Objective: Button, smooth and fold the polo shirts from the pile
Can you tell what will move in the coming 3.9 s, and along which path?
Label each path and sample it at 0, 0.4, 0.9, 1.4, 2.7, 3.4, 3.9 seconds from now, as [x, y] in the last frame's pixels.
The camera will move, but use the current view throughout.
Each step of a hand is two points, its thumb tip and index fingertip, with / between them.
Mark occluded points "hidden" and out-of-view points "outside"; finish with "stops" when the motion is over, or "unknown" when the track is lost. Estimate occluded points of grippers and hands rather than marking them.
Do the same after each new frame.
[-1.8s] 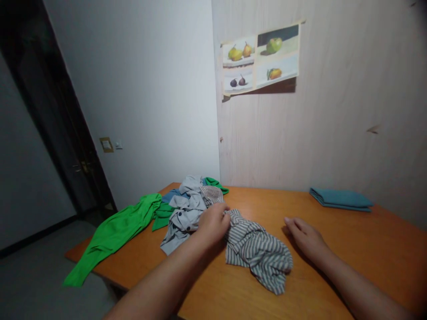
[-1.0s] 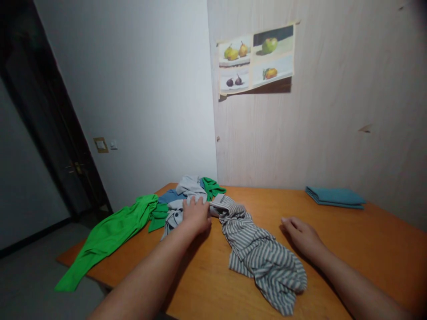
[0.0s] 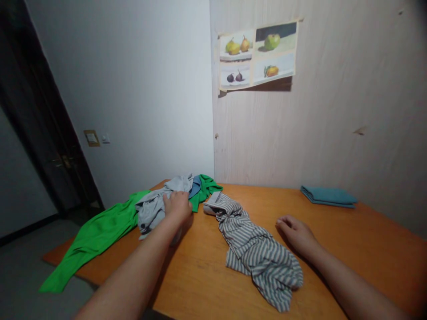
grey and white striped polo shirt: [256, 248] [254, 250] [265, 240] [260, 229] [258, 235] [253, 235] [274, 236]
left hand: [189, 203]/[189, 198] [224, 212]/[226, 212] [212, 200]/[210, 201] [208, 199]/[207, 199] [208, 196]/[209, 193] [227, 217]/[225, 212] [223, 211]/[221, 210]
right hand: [278, 221]/[278, 228] [266, 231]/[262, 218] [307, 210]/[307, 211] [305, 206]/[304, 206] unknown

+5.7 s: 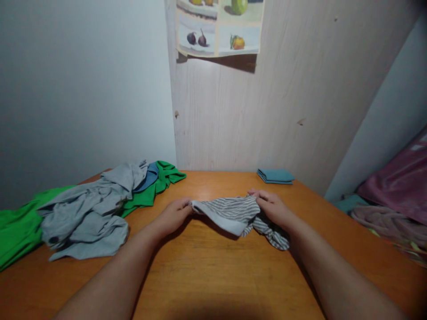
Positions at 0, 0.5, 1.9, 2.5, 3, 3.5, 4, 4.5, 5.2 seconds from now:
grey and white striped polo shirt: [237, 214] [231, 214] [232, 218] [229, 197] [226, 191] [250, 292] [204, 203] [206, 202] [188, 215]
right hand: [253, 199]/[251, 202] [256, 190]/[252, 195] [253, 194]/[254, 199] [260, 178]/[254, 180] [292, 158]/[282, 163] [344, 166]/[316, 163] [264, 188]/[262, 183] [224, 236]/[227, 235] [229, 218]/[228, 223]

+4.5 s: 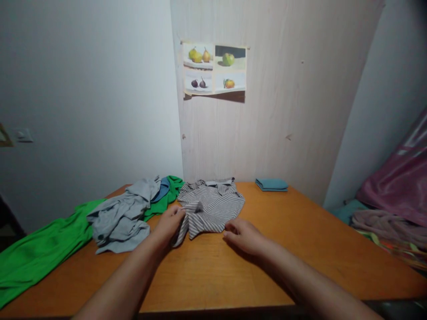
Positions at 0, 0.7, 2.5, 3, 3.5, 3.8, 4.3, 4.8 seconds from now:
grey and white striped polo shirt: [210, 207] [197, 216] [219, 219] [220, 250] [224, 140] [225, 221] [223, 232] [222, 241]
left hand: [187, 212]/[183, 216] [155, 204]/[153, 203] [154, 228]/[152, 238] unknown
right hand: [226, 235]/[228, 235] [228, 219]/[228, 224] [309, 235]/[297, 221] [284, 216]/[286, 225] [336, 139]/[336, 132] [301, 228]/[295, 230] [308, 246]/[302, 246] [290, 226]/[287, 233]

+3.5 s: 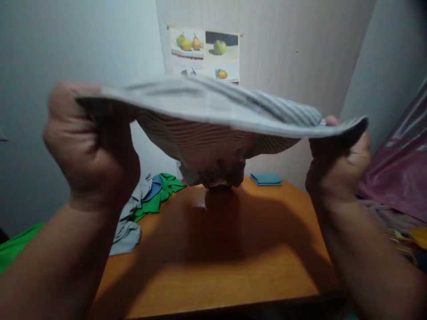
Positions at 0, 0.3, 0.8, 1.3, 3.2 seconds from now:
grey and white striped polo shirt: [213, 133] [218, 219] [216, 230] [215, 240] [223, 233]
left hand: [130, 125]/[126, 115] [166, 246]/[166, 252] [150, 279]/[149, 282] [163, 238]/[160, 248] [200, 197]/[200, 195]
right hand: [331, 130]/[331, 123] [294, 223]/[289, 225] [302, 240]/[296, 240] [284, 222]/[281, 228] [236, 191]/[242, 192]

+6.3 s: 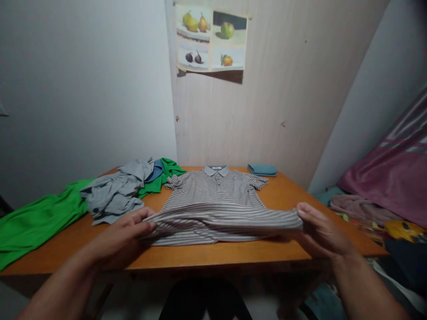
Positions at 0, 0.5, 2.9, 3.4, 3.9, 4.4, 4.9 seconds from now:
grey and white striped polo shirt: [217, 204] [218, 220] stops
left hand: [156, 224]/[155, 227] [172, 231]/[171, 228] [196, 208]/[192, 200] stops
right hand: [298, 214]/[298, 215] [277, 212]/[274, 214] [278, 179]/[281, 176] [282, 193]/[290, 195] [291, 196]/[293, 197] [271, 184]/[270, 182] [243, 183]/[248, 181]

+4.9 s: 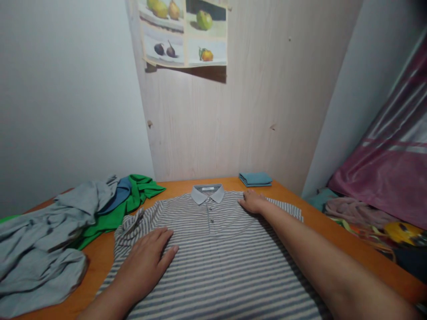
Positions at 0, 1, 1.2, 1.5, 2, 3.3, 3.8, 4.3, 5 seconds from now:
left hand: [175, 249]/[173, 235] [176, 250]/[175, 236] [176, 250]/[175, 236] [176, 251]/[176, 236] [150, 225]/[153, 219] [117, 215]/[119, 204] [122, 217]/[118, 216] unknown
right hand: [237, 200]/[242, 195] [205, 199]/[210, 191] [194, 207]/[196, 198] [188, 219]/[192, 210] [183, 230]/[189, 216] stops

